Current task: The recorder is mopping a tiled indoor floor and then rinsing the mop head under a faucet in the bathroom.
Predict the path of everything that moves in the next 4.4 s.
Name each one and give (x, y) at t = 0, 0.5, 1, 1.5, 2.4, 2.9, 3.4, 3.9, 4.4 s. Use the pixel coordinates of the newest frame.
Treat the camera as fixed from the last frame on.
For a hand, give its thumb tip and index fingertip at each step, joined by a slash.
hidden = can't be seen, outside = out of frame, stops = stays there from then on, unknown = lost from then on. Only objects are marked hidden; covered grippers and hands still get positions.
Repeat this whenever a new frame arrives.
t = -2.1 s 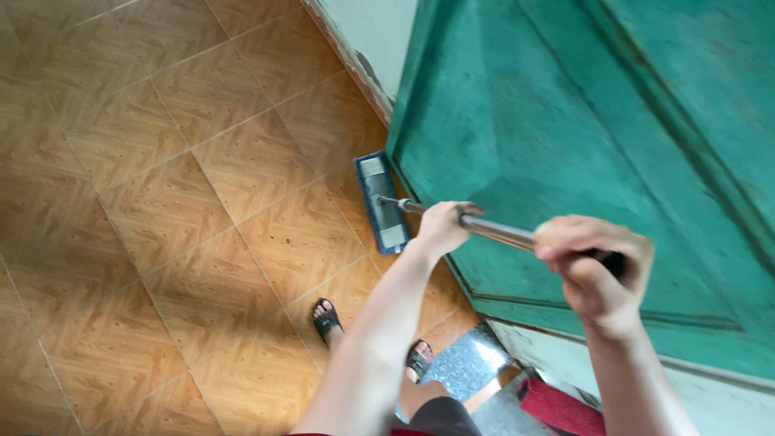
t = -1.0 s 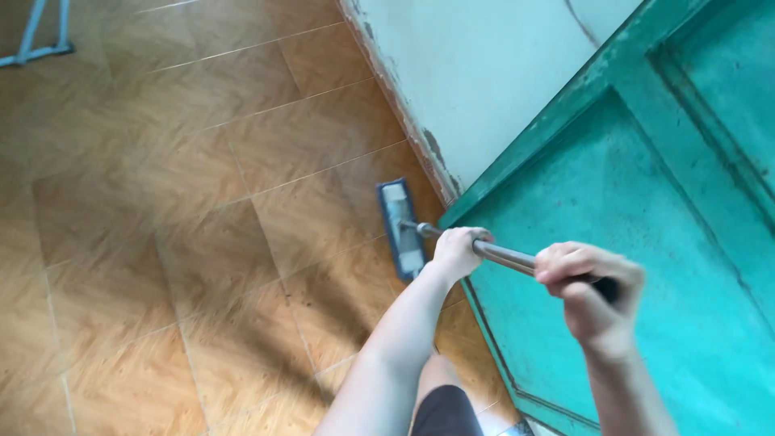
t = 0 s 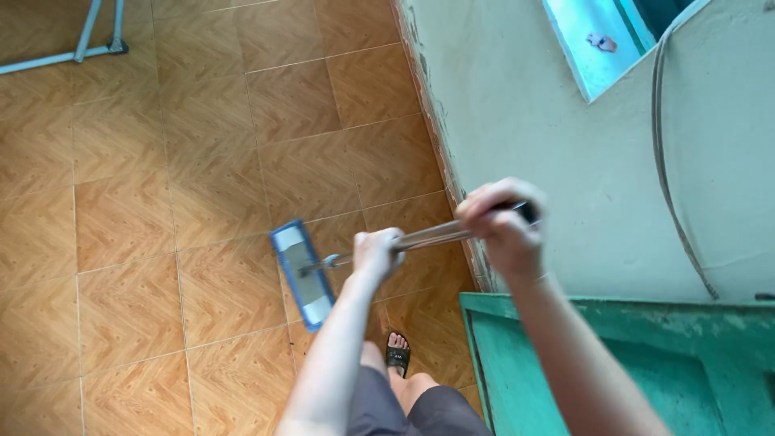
blue flat mop with metal handle: (332, 262) (402, 149) (413, 59) (293, 75) (288, 30) outside (201, 30) (158, 87) outside
left hand: (403, 246)/(405, 245) (464, 187)/(478, 183) (460, 126)/(470, 124) (379, 79)/(382, 83) (366, 26)/(375, 21) outside (274, 30)/(279, 38) (233, 85)/(234, 79) outside
right hand: (496, 215)/(482, 212) (550, 163)/(534, 155) (490, 90)/(483, 85) outside outside outside outside outside outside

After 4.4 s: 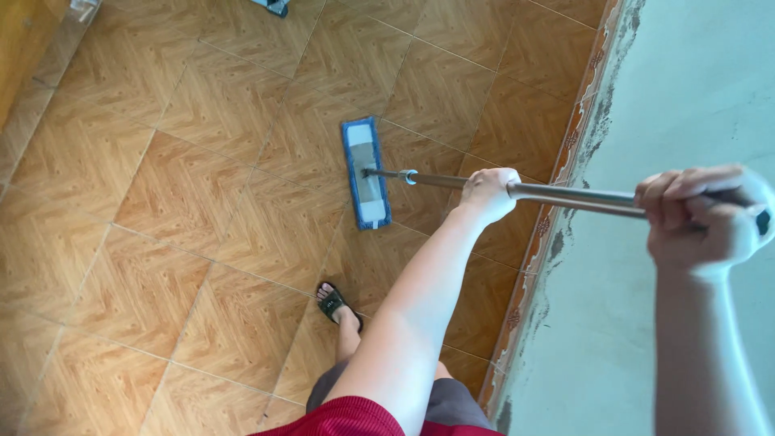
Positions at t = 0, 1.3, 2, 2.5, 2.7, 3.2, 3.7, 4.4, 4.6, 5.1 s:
blue flat mop with metal handle: (409, 177) (427, 227) (107, 368) (167, 214) (210, 114) outside outside (74, 2) outside outside
left hand: (510, 186)/(514, 194) (521, 249)/(524, 255) (210, 282)/(211, 279) (281, 154)/(290, 159) (313, 92)/(324, 100) outside outside/(138, 0) outside/(224, 4) outside outside
right hand: (700, 204)/(678, 203) (734, 296)/(716, 294) (204, 249)/(187, 253) (265, 62)/(240, 51) (309, 17)/(287, 7) outside outside outside outside outside

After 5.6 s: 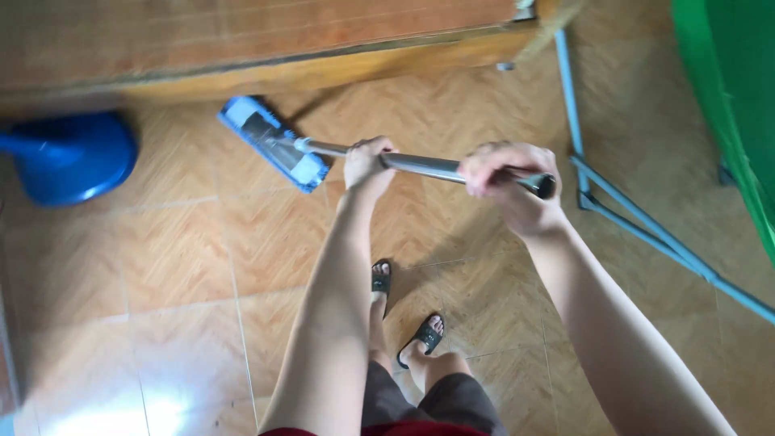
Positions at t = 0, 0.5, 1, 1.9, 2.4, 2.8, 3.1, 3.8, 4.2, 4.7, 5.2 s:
blue flat mop with metal handle: (303, 144) (219, 319) (388, 280) outside outside (290, 273) (242, 160) (65, 160) outside outside outside
left hand: (397, 157)/(392, 159) (304, 264)/(304, 265) (461, 242)/(462, 239) (303, 348)/(312, 347) (280, 345)/(298, 340) (399, 249)/(406, 257) (356, 162)/(363, 170) (199, 114)/(203, 108) (141, 265)/(144, 260) outside outside
right hand: (484, 192)/(483, 189) (364, 270)/(362, 277) (601, 403)/(582, 403) (365, 435)/outside outside (473, 406)/(466, 410) (391, 232)/(381, 225) (141, 23)/(131, 40) (74, 221)/(60, 231) outside outside

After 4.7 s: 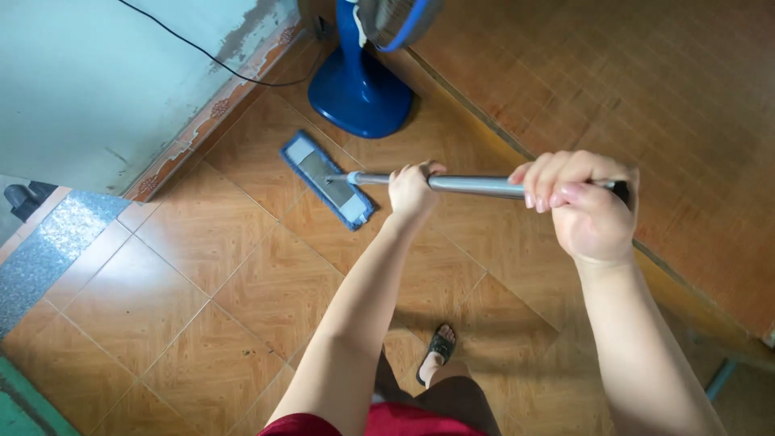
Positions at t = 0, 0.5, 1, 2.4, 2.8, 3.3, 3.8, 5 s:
blue flat mop with metal handle: (355, 178) (233, 141) (142, 242) (119, 70) (12, 145) outside outside (235, 398)
left hand: (435, 175)/(445, 174) (339, 124)/(351, 120) (259, 197)/(263, 190) (237, 40)/(231, 43) (141, 109)/(140, 121) (55, 58)/(54, 39) outside (225, 360)/(228, 369)
right hand: (568, 187)/(560, 211) (396, 57)/(409, 79) (270, 124)/(275, 138) outside outside outside outside outside

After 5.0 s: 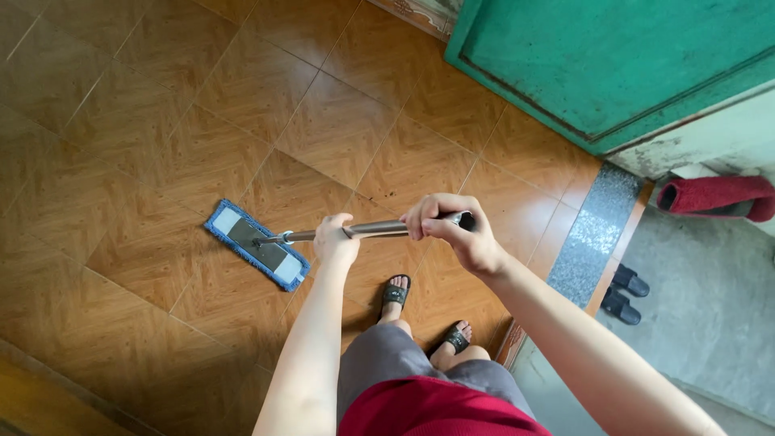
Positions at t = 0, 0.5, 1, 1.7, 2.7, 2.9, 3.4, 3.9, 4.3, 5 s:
blue flat mop with metal handle: (287, 237) (474, 193) (762, 285) (769, 246) (494, 252) (596, 285) (615, 339) (371, 304) (391, 299) (664, 311)
left hand: (352, 229)/(351, 220) (530, 203)/(531, 198) (713, 306)/(710, 239) (724, 272)/(717, 235) (482, 259)/(480, 248) (581, 285)/(581, 277) (636, 340)/(635, 346) (422, 285)/(422, 280) (436, 284)/(434, 266) (676, 329)/(681, 332)
right hand: (429, 226)/(434, 232) (716, 202)/(705, 211) outside outside (618, 224)/(618, 265) outside/(774, 312) outside (543, 343)/(547, 357) (564, 335)/(565, 360) outside

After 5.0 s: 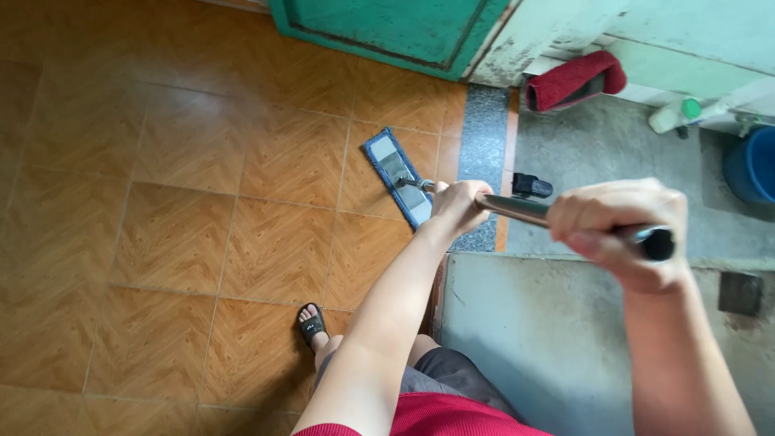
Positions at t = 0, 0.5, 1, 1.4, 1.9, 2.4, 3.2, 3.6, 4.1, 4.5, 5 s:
blue flat mop with metal handle: (427, 185) (207, 256) (53, 269) (98, 58) (282, 11) (98, 27) (297, 11) (351, 4) (97, 19) outside outside
left hand: (485, 201)/(490, 202) (292, 215)/(290, 218) (156, 237)/(145, 235) (232, 77)/(231, 87) (389, 71)/(382, 82) (234, 78)/(230, 86) (386, 53)/(390, 63) (441, 50)/(436, 64) (199, 69)/(196, 68) (114, 54)/(106, 54) outside
right hand: (580, 240)/(591, 246) (311, 195)/(332, 195) (98, 179)/(126, 175) outside outside outside outside outside outside outside outside

